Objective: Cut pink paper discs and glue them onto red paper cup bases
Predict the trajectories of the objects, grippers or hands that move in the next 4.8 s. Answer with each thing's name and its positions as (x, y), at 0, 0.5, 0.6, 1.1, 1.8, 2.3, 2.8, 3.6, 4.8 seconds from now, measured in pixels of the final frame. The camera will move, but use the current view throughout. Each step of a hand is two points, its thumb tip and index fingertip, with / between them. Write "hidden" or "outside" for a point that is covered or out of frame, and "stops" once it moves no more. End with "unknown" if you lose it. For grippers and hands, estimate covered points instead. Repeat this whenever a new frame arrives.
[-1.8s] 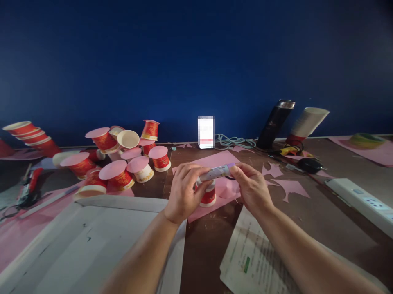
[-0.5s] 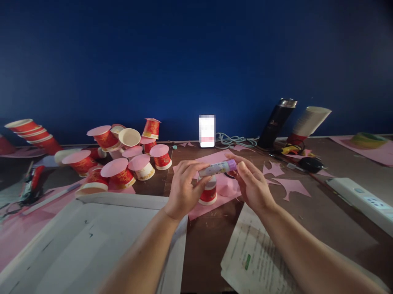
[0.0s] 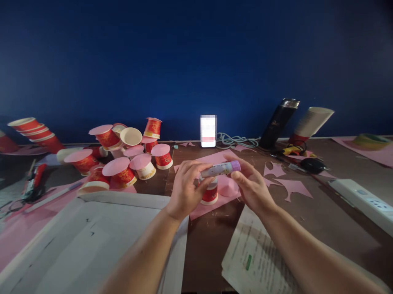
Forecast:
white and purple glue stick: (220, 169) (241, 160) (236, 162) (230, 164) (228, 165) (227, 165) (231, 162) (228, 164) (226, 165)
left hand: (213, 178)/(213, 166) (220, 195)/(199, 157) (218, 196)/(203, 165) (216, 195)/(208, 181) (216, 194)/(207, 179) (213, 194)/(211, 180) (216, 195)/(205, 174) (219, 198)/(202, 168) (215, 198)/(204, 177)
right hand: (230, 171)/(225, 158) (242, 160)/(237, 161) (236, 163)/(232, 164) (228, 166)/(225, 166) (226, 168)/(223, 158) (226, 169)/(223, 159) (230, 166)/(226, 159) (228, 167)/(223, 163) (227, 169)/(222, 159)

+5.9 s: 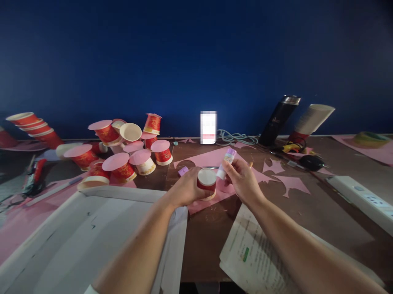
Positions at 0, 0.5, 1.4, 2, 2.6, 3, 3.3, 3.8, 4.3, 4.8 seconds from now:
white and purple glue stick: (227, 163) (227, 164) (228, 161) (229, 162) (226, 163) (228, 162) (226, 163) (229, 162) (229, 164) (224, 172)
left hand: (213, 192)/(210, 179) (214, 193)/(212, 181) (213, 193)/(209, 176) (213, 193)/(201, 159) (211, 193)/(199, 156) (211, 197)/(200, 171) (210, 194)/(204, 181) (207, 199)/(202, 166) (212, 203)/(205, 160) (215, 201)/(205, 156)
right hand: (224, 160)/(224, 167) (222, 160)/(224, 166) (222, 164)/(223, 164) (225, 163)/(224, 158) (222, 164)/(222, 163) (224, 162)/(224, 163) (222, 164)/(221, 164) (225, 161)/(224, 160) (227, 161)/(223, 163) (221, 166)/(215, 171)

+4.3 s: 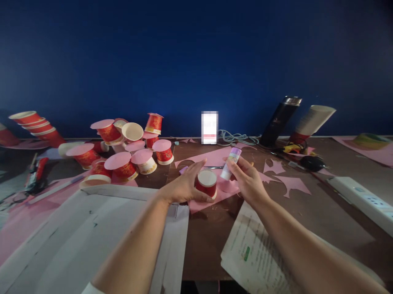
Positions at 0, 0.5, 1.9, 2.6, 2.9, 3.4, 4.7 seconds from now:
white and purple glue stick: (231, 163) (226, 172) (220, 178) (232, 160) (227, 163) stops
left hand: (214, 202)/(207, 159) (216, 200)/(206, 156) (215, 199)/(210, 159) (212, 196)/(203, 156) (211, 196)/(205, 157) (209, 197)/(207, 160) (214, 199)/(213, 180)
right hand: (229, 160)/(224, 162) (223, 166)/(216, 170) (216, 170)/(211, 178) (231, 160)/(225, 156) (224, 164)/(221, 154) (223, 164)/(223, 166) (225, 162)/(224, 167)

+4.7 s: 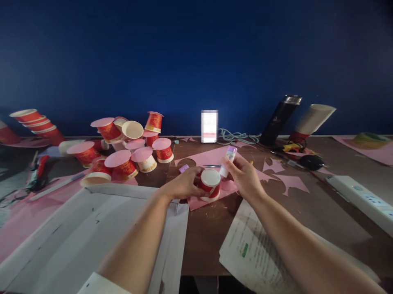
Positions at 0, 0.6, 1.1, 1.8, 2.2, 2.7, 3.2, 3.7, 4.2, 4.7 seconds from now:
white and purple glue stick: (228, 162) (229, 161) (235, 156) (230, 159) (230, 160) (231, 160) (232, 162) stops
left hand: (213, 197)/(212, 178) (210, 195)/(212, 175) (213, 196)/(212, 174) (214, 195)/(212, 175) (215, 196)/(213, 175) (213, 195)/(212, 177) (212, 192)/(210, 177) (209, 190)/(207, 177) (209, 191)/(208, 179) (208, 190)/(203, 178)
right hand: (224, 160)/(223, 165) (223, 159)/(225, 165) (229, 156)/(231, 158) (223, 163)/(223, 157) (223, 161)/(225, 160) (223, 166)/(223, 157) (223, 168)/(223, 158) (221, 168)/(221, 160) (225, 166)/(225, 161) (222, 168)/(223, 165)

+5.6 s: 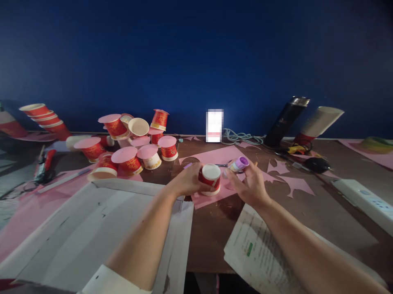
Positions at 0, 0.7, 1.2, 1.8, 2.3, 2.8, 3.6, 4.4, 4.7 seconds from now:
white and purple glue stick: (237, 166) (237, 175) (236, 182) (240, 171) (235, 169) (242, 166) (238, 165) (235, 164) (233, 165)
left hand: (216, 190)/(208, 178) (215, 190)/(208, 179) (215, 189)/(207, 176) (214, 184)/(203, 168) (215, 184)/(204, 168) unknown
right hand: (227, 170)/(230, 168) (227, 177)/(227, 170) (227, 184)/(224, 176) (230, 173)/(232, 167) (225, 172)/(227, 168) (232, 165)/(235, 166) (229, 164)/(230, 166) (226, 162)/(229, 168) (229, 160)/(230, 167)

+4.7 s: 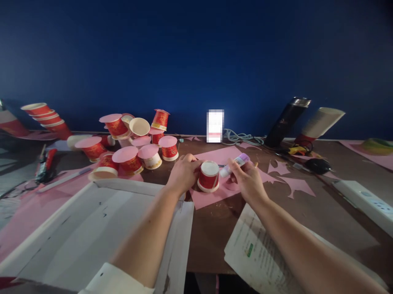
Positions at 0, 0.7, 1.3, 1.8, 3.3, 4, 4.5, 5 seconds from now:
white and purple glue stick: (234, 166) (234, 167) (258, 154) (253, 156) (260, 155) (254, 152) stops
purple glue stick cap: hidden hidden (217, 154) (223, 159) (252, 150) (245, 152) stops
left hand: (198, 169)/(207, 162) (200, 170)/(206, 164) (213, 163)/(209, 146) (217, 169)/(222, 150) (200, 155)/(199, 143) (196, 159)/(198, 156) (198, 161)/(201, 158) (218, 189)/(213, 162)
right hand: (230, 160)/(231, 168) (231, 157)/(233, 169) (247, 159)/(245, 152) (240, 163)/(241, 153) (269, 148)/(266, 157) (239, 168)/(240, 173) (238, 166)/(241, 172) (245, 170)/(245, 180)

